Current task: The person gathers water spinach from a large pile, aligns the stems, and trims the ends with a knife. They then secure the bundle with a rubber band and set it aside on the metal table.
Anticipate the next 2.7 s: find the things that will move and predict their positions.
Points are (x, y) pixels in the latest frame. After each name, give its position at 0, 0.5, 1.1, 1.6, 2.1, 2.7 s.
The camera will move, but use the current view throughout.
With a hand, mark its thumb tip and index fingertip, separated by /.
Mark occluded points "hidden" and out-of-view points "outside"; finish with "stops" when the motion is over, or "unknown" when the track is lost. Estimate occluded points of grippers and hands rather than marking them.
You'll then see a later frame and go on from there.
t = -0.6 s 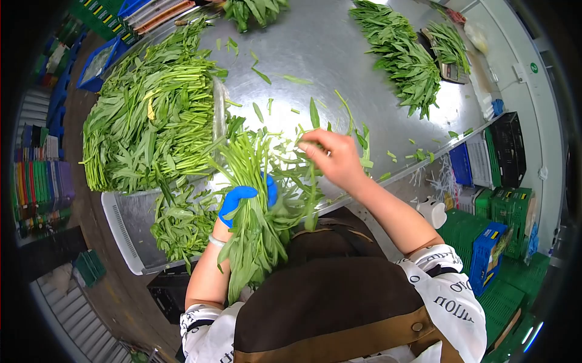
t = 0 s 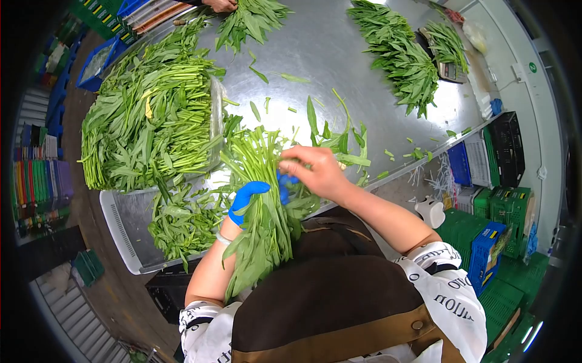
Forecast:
bunch of water spinach: (261, 211) (264, 219) (257, 221) (280, 235) (338, 121) (289, 168)
left hand: (265, 184)/(280, 172) (276, 198)/(290, 184) (260, 201)/(274, 188) (304, 238)/(315, 223) (274, 205)/(280, 207) (292, 198)/(301, 190)
right hand: (286, 164)/(284, 158) (299, 173)/(295, 167) (327, 142)/(324, 130) (302, 202)/(296, 200) (335, 165)/(332, 161) (312, 193)/(307, 194)

